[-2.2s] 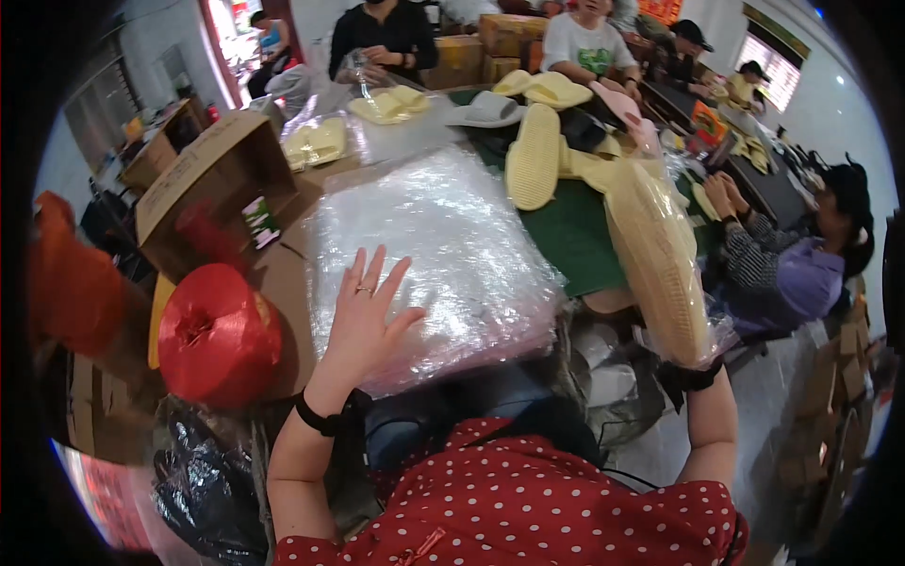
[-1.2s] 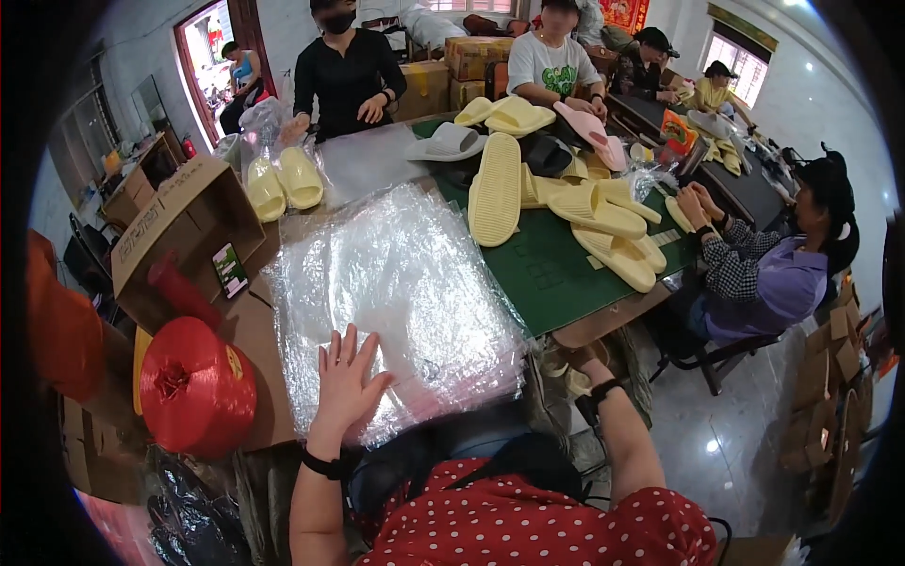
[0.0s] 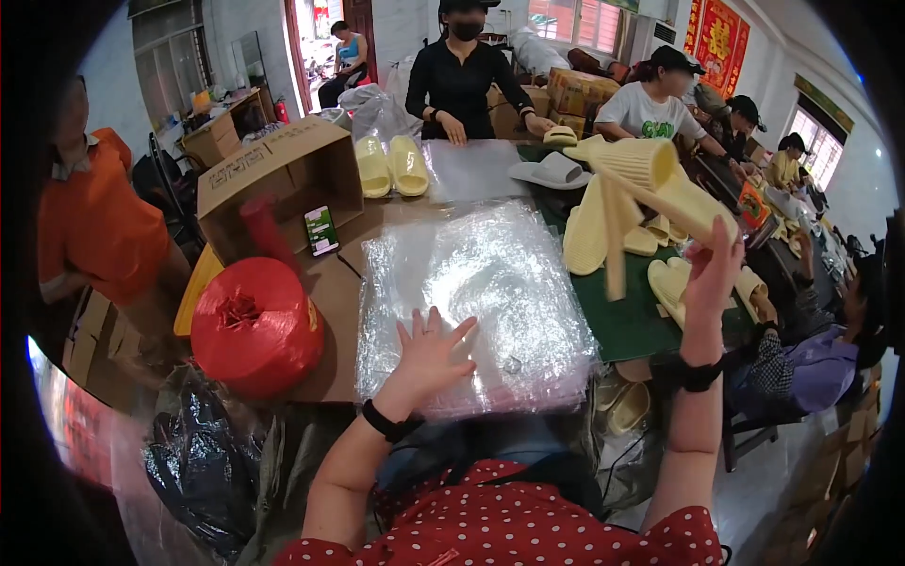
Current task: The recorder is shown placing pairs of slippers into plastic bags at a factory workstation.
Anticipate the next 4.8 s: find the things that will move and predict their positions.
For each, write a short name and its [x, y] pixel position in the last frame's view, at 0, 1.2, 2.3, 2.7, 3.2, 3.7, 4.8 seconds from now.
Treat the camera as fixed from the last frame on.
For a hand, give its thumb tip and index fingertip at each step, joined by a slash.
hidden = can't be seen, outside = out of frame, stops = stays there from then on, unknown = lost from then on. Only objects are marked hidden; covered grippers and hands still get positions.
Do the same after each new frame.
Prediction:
pair of yellow slippers: [653, 195] [458, 300] [540, 334] [642, 353] [545, 389] [505, 330] [466, 299]
left hand: [470, 365]/[472, 320] [486, 378]/[499, 356] [464, 398]/[468, 360] [449, 344]/[459, 338] [473, 333]/[484, 317] [535, 382]/[560, 348] [424, 357]/[415, 355]
right hand: [716, 222]/[722, 217] [465, 301]/[472, 281] [549, 330]/[560, 336] [634, 360]/[644, 342] [551, 401]/[555, 389] [511, 352]/[509, 332] [574, 290]/[574, 304]

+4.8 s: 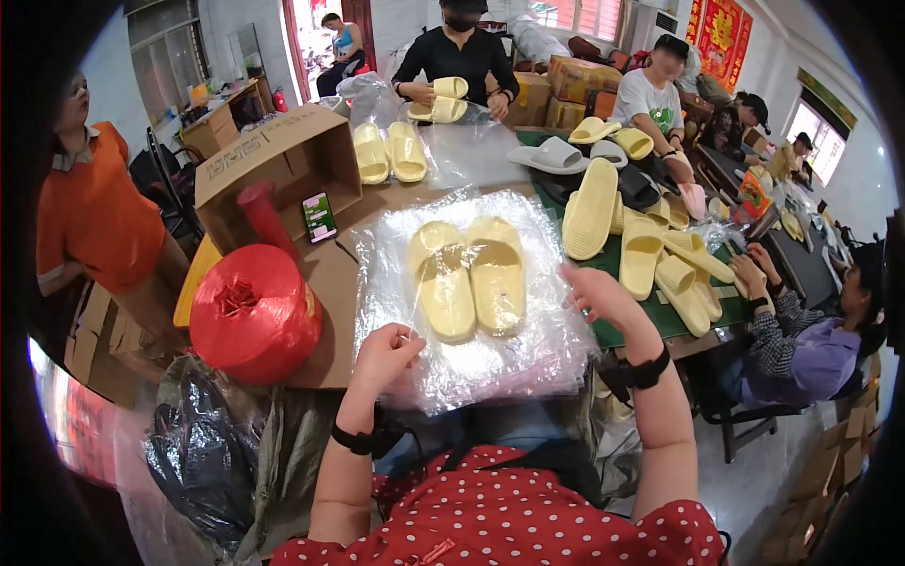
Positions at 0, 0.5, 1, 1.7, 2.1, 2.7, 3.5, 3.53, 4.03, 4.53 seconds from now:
pair of yellow slippers: [468, 277] [468, 277] [461, 285] [462, 284] [460, 275] [462, 284] [469, 261] [471, 260] [520, 261] [726, 310]
clear plastic bag: [474, 294] [464, 300] [466, 301] [465, 295] [466, 296] [465, 299] [469, 268] [472, 268] [521, 266] [726, 316]
left hand: [421, 340]/[413, 338] [393, 350]/[396, 351] [388, 350]/[394, 341] [390, 358]/[393, 344] [457, 337]/[453, 303] [438, 332]/[401, 305] [435, 340]/[428, 297] [435, 342]/[430, 298] [499, 350]/[480, 313] [478, 349]/[466, 310]
right hand: [572, 272]/[572, 287] [560, 326]/[556, 325] [565, 333]/[561, 331] [573, 327]/[569, 316] [472, 330]/[482, 290] [488, 330]/[519, 296] [520, 324]/[566, 280] [521, 325]/[562, 280] [519, 339]/[552, 298] [708, 361]/[736, 350]

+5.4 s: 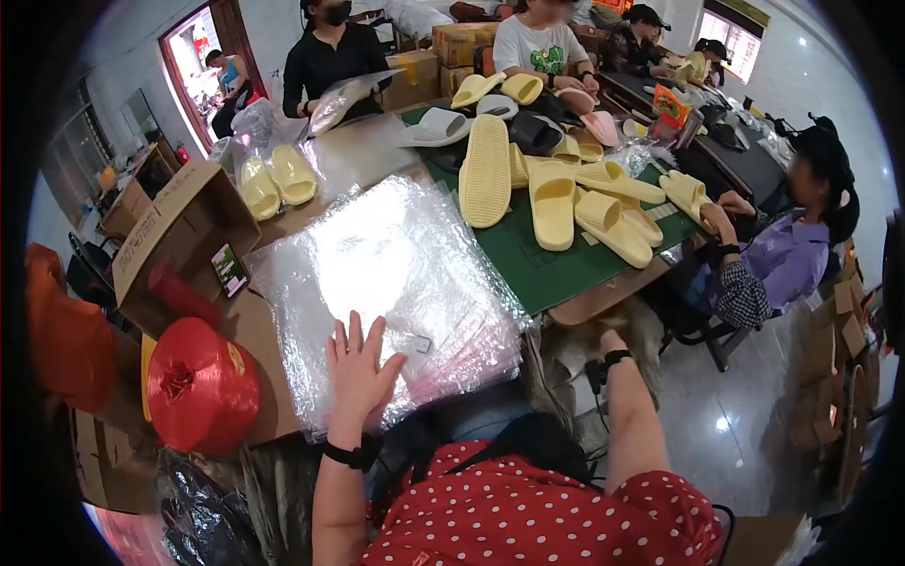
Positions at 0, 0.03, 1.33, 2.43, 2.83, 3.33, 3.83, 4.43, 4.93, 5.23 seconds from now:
pair of yellow slippers: [580, 192] [580, 192] [548, 96] [384, 280] [395, 281] [390, 276] [404, 298] [497, 273] [541, 307] [540, 307]
left hand: [399, 356]/[376, 320] [399, 357]/[376, 321] [407, 354]/[381, 318] [411, 351]/[383, 320] [410, 353]/[384, 323] [411, 352]/[383, 319] [410, 352]/[385, 318] [390, 394]/[373, 343] [416, 383]/[397, 340] [411, 399]/[406, 358]
right hand: [591, 320]/[598, 318] [583, 321]/[590, 319] [577, 150]/[572, 144] [434, 292]/[438, 281] [411, 278]/[422, 253] [398, 275]/[395, 254] [414, 280]/[430, 271] [507, 266]/[511, 275] [552, 301]/[547, 286] [548, 301]/[544, 286]

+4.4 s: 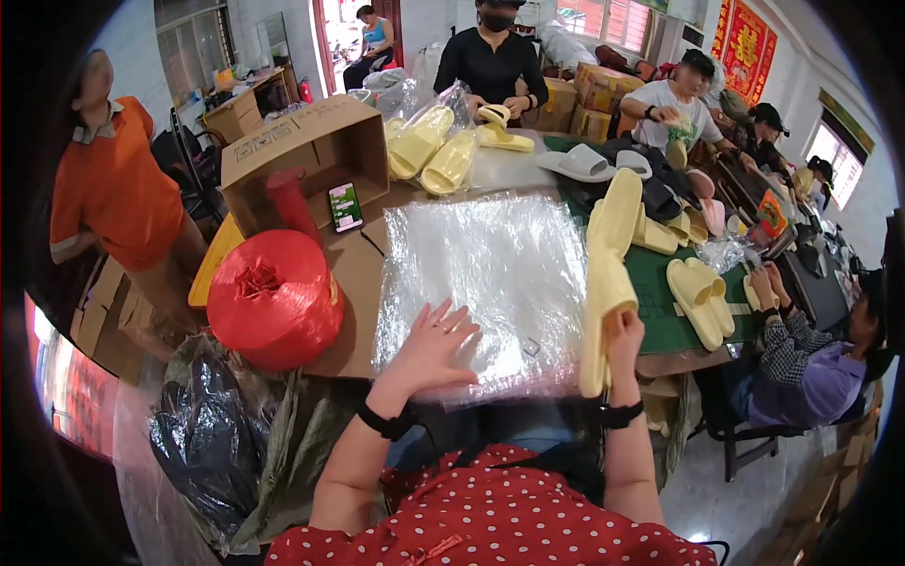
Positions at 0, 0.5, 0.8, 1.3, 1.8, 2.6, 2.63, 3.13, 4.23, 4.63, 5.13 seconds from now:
pair of yellow slippers: [608, 308] [649, 346] [647, 346] [637, 359] [555, 390] [498, 257] [497, 264] [489, 273] [489, 273] [468, 295] [468, 295]
left hand: [471, 378]/[476, 327] [503, 377]/[501, 333] [492, 389]/[503, 352] [472, 330]/[480, 329] [486, 330]/[498, 325] [523, 377]/[551, 363] [515, 373]/[542, 355] [386, 290]/[384, 277] [444, 347]/[438, 294] [396, 360]/[397, 343] [393, 353]/[402, 350]
right hand: [611, 307]/[609, 316] [645, 348]/[645, 334] [641, 347]/[642, 333] [624, 365]/[628, 345] [559, 400]/[569, 389] [499, 279]/[495, 268] [505, 279]/[498, 271] [629, 288]/[616, 285] [542, 280]/[540, 256] [565, 348]/[568, 340] [563, 355]/[574, 357]

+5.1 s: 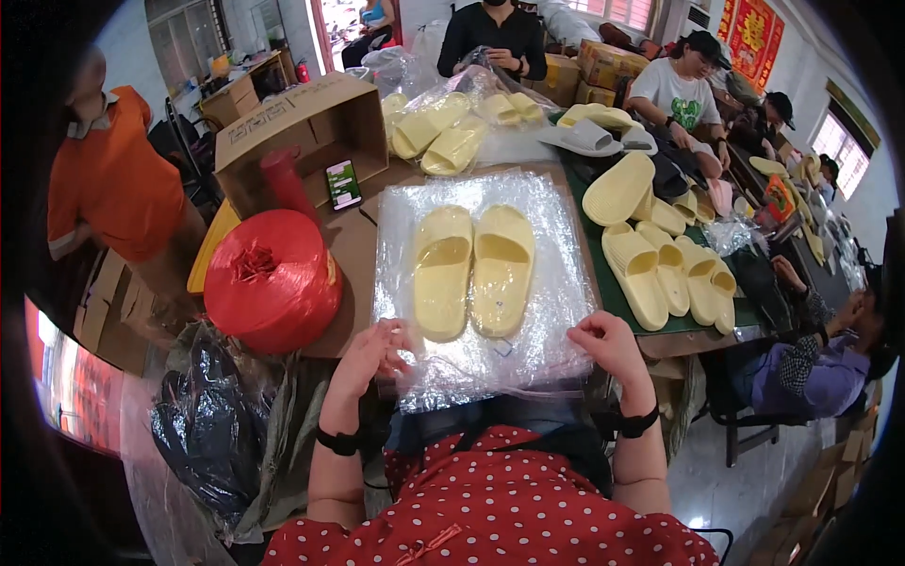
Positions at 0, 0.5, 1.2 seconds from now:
left hand: [394, 332]/[404, 329] [428, 350]/[391, 289] [378, 337]/[372, 301]
right hand: [569, 335]/[580, 337] [525, 303]/[537, 259] [524, 294]/[532, 261]

